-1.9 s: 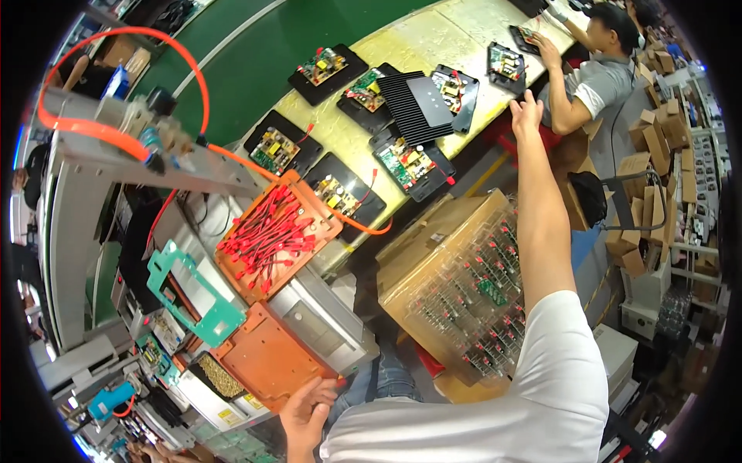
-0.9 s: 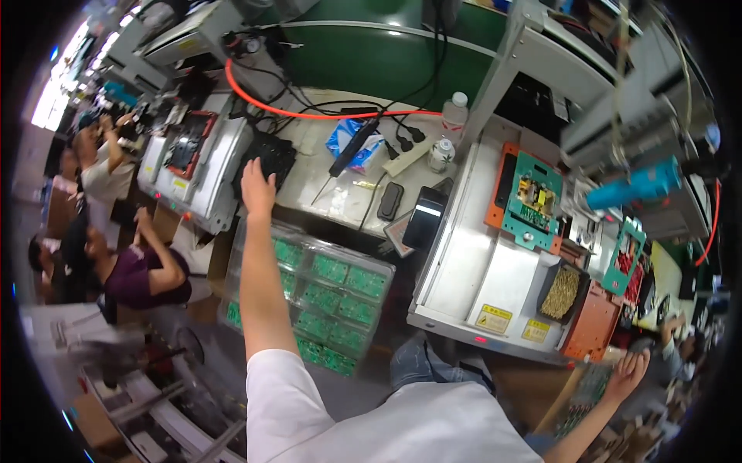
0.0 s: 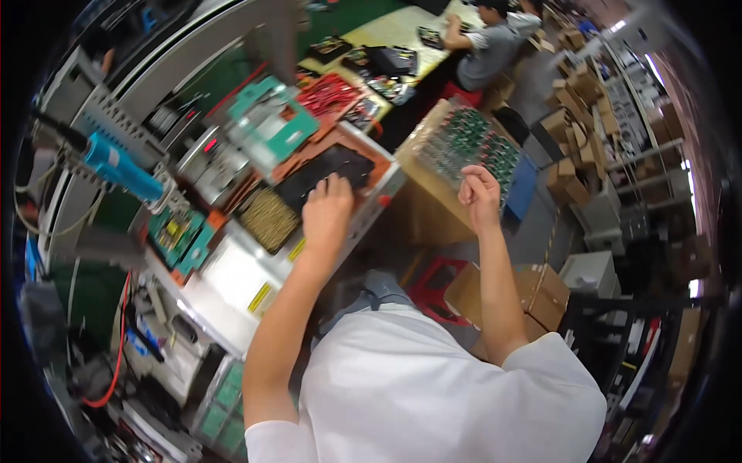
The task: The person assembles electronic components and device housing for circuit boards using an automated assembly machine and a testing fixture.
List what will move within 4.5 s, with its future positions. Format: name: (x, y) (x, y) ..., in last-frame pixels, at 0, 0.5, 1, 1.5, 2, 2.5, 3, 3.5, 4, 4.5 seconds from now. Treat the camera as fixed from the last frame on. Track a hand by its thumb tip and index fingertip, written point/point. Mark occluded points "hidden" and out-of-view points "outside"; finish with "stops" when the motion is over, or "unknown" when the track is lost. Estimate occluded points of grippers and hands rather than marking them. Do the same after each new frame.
black plastic housing shell: (325, 174) (280, 193) (308, 157) (308, 157) (308, 157) (308, 157) (308, 157) (308, 157) (308, 157) hidden
narrow green circuit board: hidden hidden (398, 165) (316, 175) (327, 180) stops
teal hinged fixture lid: (272, 118) (272, 118) (272, 118) (272, 118) (272, 118) (304, 162) stops
yellow power circuit board: hidden hidden hidden hidden hidden hidden hidden (280, 392) (287, 256) (314, 166)
left hand: (339, 199)/(339, 181) (290, 237)/(291, 220) (387, 208)/(382, 188) (305, 209)/(300, 198) (311, 217)/(305, 210) (322, 226)/(330, 250) (294, 261)/(295, 266) (301, 380)/(292, 385) (297, 256)/(296, 239) (317, 205)/(303, 198)
right hand: (471, 174)/(465, 169) (430, 166)/(431, 160) (408, 159)/(398, 142) (324, 179)/(319, 174) (299, 130)/(290, 116) (344, 194)/(335, 192) (363, 158)/(362, 151) (345, 176)/(337, 172) (350, 246)/(320, 231) (334, 177)/(320, 165)

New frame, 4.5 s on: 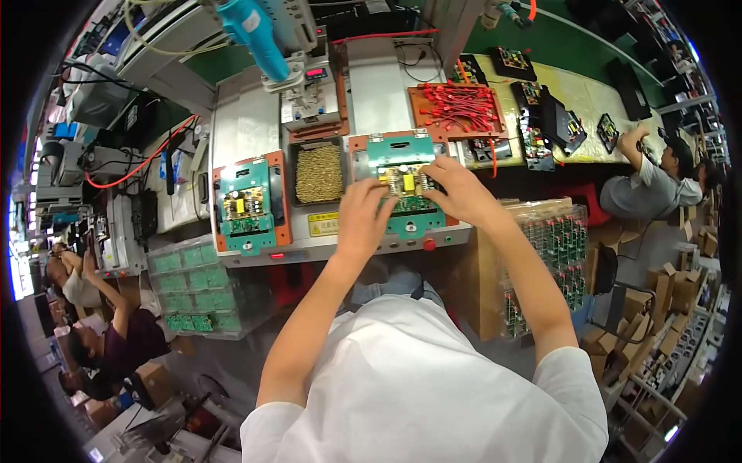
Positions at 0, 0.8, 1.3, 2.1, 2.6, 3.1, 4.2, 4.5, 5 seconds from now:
yellow power circuit board: (406, 182) (352, 105) stops
teal hinged fixture lid: (246, 206) (246, 206) (267, 196) (219, 134) stops
black housing with mounted circuit boards: (245, 205) (245, 205) (245, 205) (245, 205) (263, 258) (305, 238) (312, 231) (307, 235) (298, 247)
short wire with red connectors: hidden hidden hidden hidden hidden hidden (398, 211) (367, 222) (361, 228)
left hand: (392, 202)/(385, 187) (268, 235)/(267, 224) (299, 236)/(294, 226) (228, 135)/(217, 115) (258, 281)/(259, 246) (276, 273)/(270, 244) (330, 258)/(312, 226) (333, 262)/(308, 230) (324, 270)/(296, 240)
right hand: (427, 192)/(424, 171) (381, 257)/(387, 267) (404, 255)/(405, 265) (291, 173)/(293, 170) (399, 139)/(399, 129) (446, 87)/(443, 84) (401, 214)/(397, 204) (372, 226)/(374, 218) (368, 234)/(369, 225)

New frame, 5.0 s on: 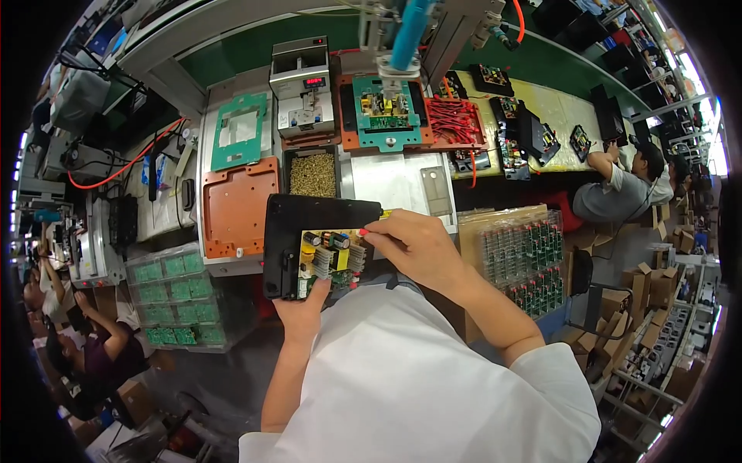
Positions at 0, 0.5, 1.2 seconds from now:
black housing with mounted circuit boards: (322, 247) (317, 244) (301, 248)
left hand: (327, 277)/(297, 246) (317, 273)/(288, 247) (304, 279)/(268, 251)

